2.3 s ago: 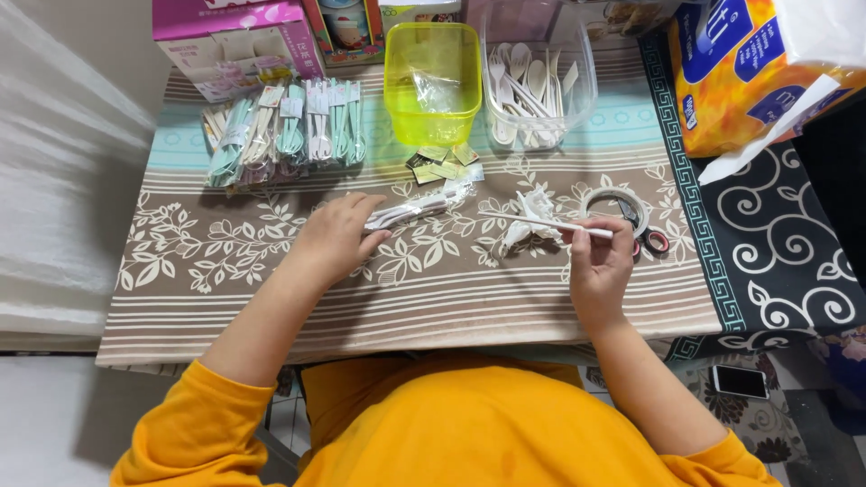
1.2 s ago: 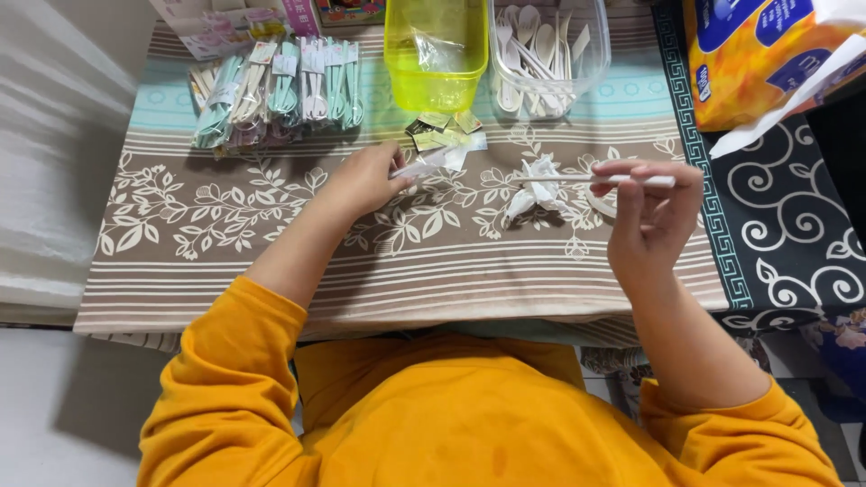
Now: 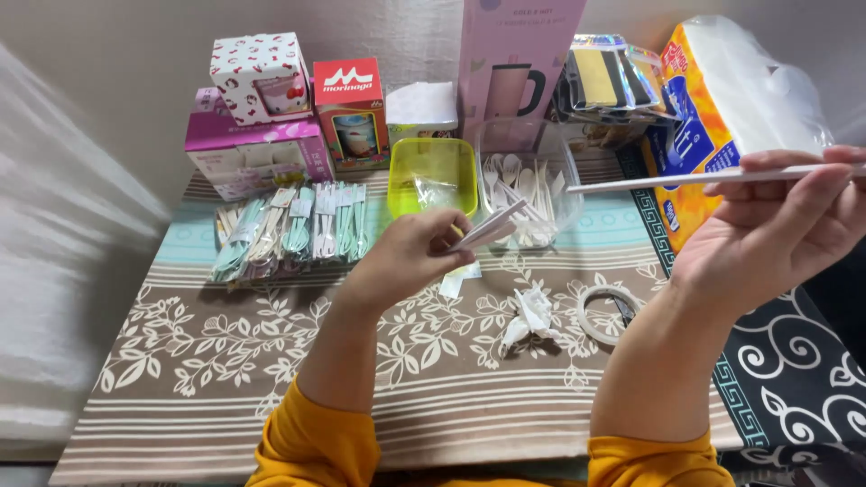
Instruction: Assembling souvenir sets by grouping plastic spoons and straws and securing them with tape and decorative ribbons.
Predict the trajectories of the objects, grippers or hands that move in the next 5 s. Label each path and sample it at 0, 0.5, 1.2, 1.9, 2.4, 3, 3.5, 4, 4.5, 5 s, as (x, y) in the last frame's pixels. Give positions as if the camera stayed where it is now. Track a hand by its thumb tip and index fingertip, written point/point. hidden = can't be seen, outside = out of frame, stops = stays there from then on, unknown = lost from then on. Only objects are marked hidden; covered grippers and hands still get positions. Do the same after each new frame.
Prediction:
clear packet of pale pink cutlery: (479, 233) (469, 237) (464, 250) (470, 265) (478, 272) (470, 274) (469, 266) (468, 262) (455, 264) (405, 213)
pale pink straw-like stick: (717, 177) (681, 164) (595, 177) (556, 189) (547, 187) (568, 185) (511, 217) (489, 240) (485, 247) (418, 198)
left hand: (474, 264)/(470, 245) (463, 266)/(465, 246) (477, 261)/(482, 242) (495, 248)/(499, 247) (505, 260)/(512, 243) (499, 268)/(502, 255) (499, 257)/(499, 236) (499, 258)/(497, 235) (483, 254)/(490, 232) (424, 201)/(421, 177)
right hand: (836, 175)/(827, 150) (760, 139)/(752, 133) (650, 129)/(675, 113) (599, 146)/(614, 125) (569, 147)/(588, 124) (613, 135)/(629, 111) (537, 182)/(537, 163) (513, 214)/(510, 215) (517, 212)/(515, 210) (474, 250)/(470, 251)

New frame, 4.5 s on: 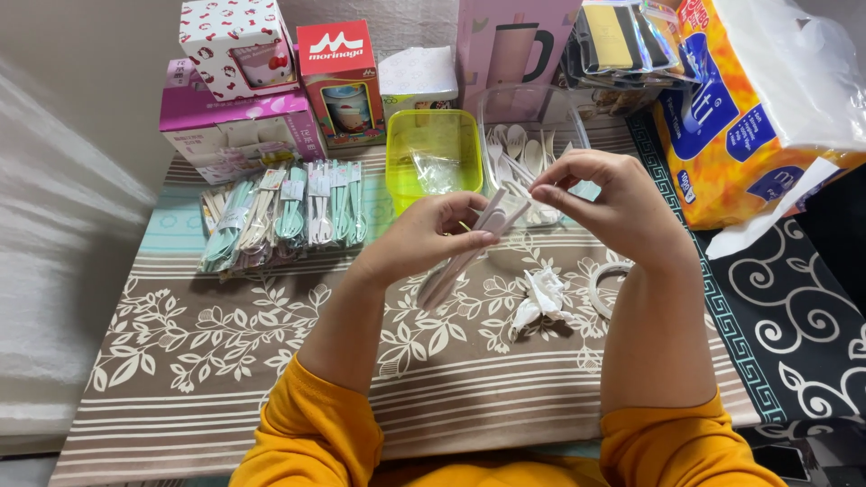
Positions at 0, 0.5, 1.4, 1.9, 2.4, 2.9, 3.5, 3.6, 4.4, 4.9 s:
clear packet of pale pink cutlery: (464, 252) (409, 198) (421, 201) (422, 207) (426, 238) (421, 261) (436, 254) (437, 253) (431, 263) (445, 311)
pale pink straw-like stick: (498, 233) (422, 180) (437, 184) (439, 189) (456, 228) (461, 244) (469, 245) (471, 246) hidden hidden
small paper label: hidden hidden (448, 233) (466, 192) (505, 197) (558, 177) (527, 213) (519, 215) (485, 221) (494, 276)
left hand: (496, 241)/(502, 215) (430, 183)/(425, 156) (438, 188)/(434, 165) (440, 193)/(439, 169) (454, 230)/(463, 200) (456, 245)/(466, 219) (460, 255)/(473, 230) (459, 255)/(472, 233) (467, 248)/(479, 223) (484, 306)/(494, 258)
right hand: (534, 193)/(531, 190) (481, 232)/(476, 234) (445, 239)/(443, 231) (487, 204)/(484, 194) (530, 194)/(528, 182) (573, 172)/(547, 152) (532, 205)/(522, 193) (533, 204)/(521, 194) (513, 210)/(507, 192) (508, 283)/(510, 261)

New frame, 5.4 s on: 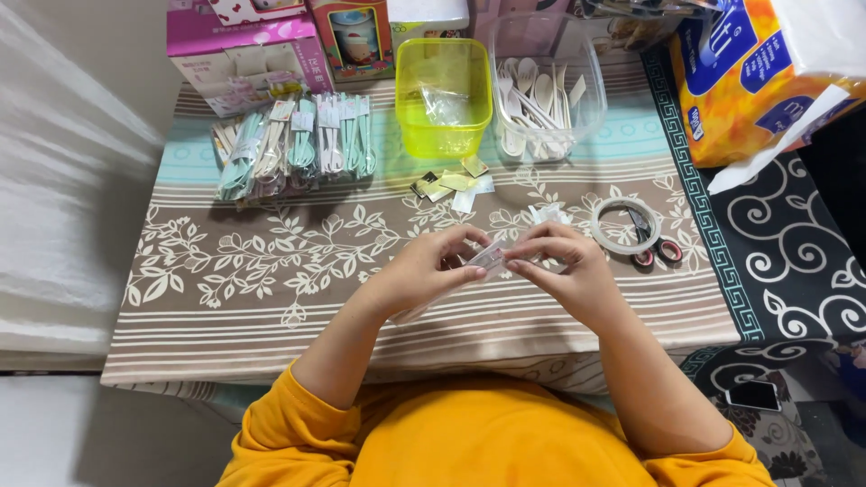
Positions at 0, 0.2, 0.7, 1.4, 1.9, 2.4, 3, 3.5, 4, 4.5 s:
clear packet of pale pink cutlery: (453, 275) (476, 284) (471, 275) (459, 270) (451, 261) (449, 259) (446, 262) (444, 267) stops
small paper label: (489, 260) (495, 282) (499, 275) (485, 274) (476, 261) (481, 259) (479, 262) (481, 268) stops
left hand: (488, 275)/(491, 247) (485, 291)/(491, 256) (439, 288)/(444, 264) (424, 276)/(428, 254) (413, 277)/(406, 248) (415, 275)/(407, 244) (409, 270)/(401, 245) (397, 274)/(397, 252) (402, 287)/(386, 253) (403, 282)/(386, 250)
right hand: (508, 266)/(507, 255) (515, 281)/(514, 274) (514, 291)/(516, 273) (508, 289)/(506, 276) (527, 271)/(521, 267) (535, 276)/(533, 256) (538, 277)/(531, 271) (534, 282)/(529, 278) (559, 271)/(555, 265) (607, 241)/(610, 232)

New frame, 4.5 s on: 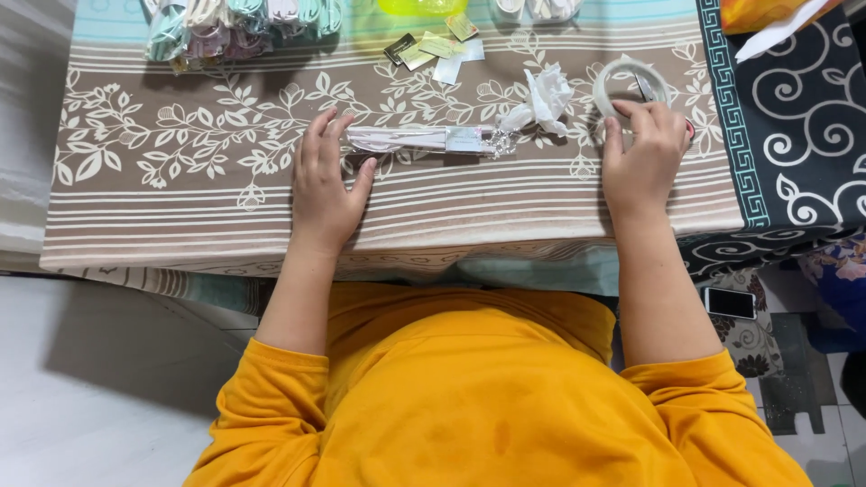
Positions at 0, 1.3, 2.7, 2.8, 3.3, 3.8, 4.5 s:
roll of white tape: (631, 92) (461, 224) (471, 233) stops
left hand: (372, 160)/(350, 117) (462, 220)/(453, 210) (486, 221)/(465, 228) (487, 222)/(466, 228) (489, 225)/(468, 230) (487, 230)/(468, 231) (488, 233)/(469, 234)
right hand: (611, 118)/(615, 107) (505, 232)/(483, 232) (497, 239)/(479, 238) (503, 240)/(481, 241) (503, 242)/(486, 244) (499, 250)/(480, 250) (498, 250)/(483, 251)

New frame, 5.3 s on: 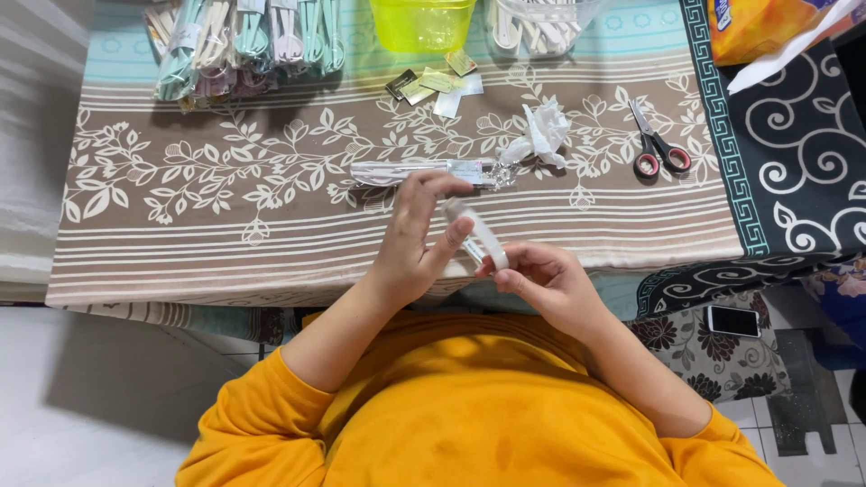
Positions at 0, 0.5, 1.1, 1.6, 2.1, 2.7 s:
roll of white tape: (478, 237) (497, 218) (490, 224) (500, 244) (500, 225) (503, 223)
left hand: (468, 220)/(468, 187) (504, 240)/(499, 218) (497, 227)/(487, 230) (499, 211)/(489, 210) (478, 185)/(486, 192) (494, 185)/(491, 183)
right hand: (493, 273)/(480, 261) (499, 258)/(492, 241) (487, 266)/(484, 255) (486, 267)/(484, 249) (495, 247)/(489, 246) (586, 186)/(595, 170)

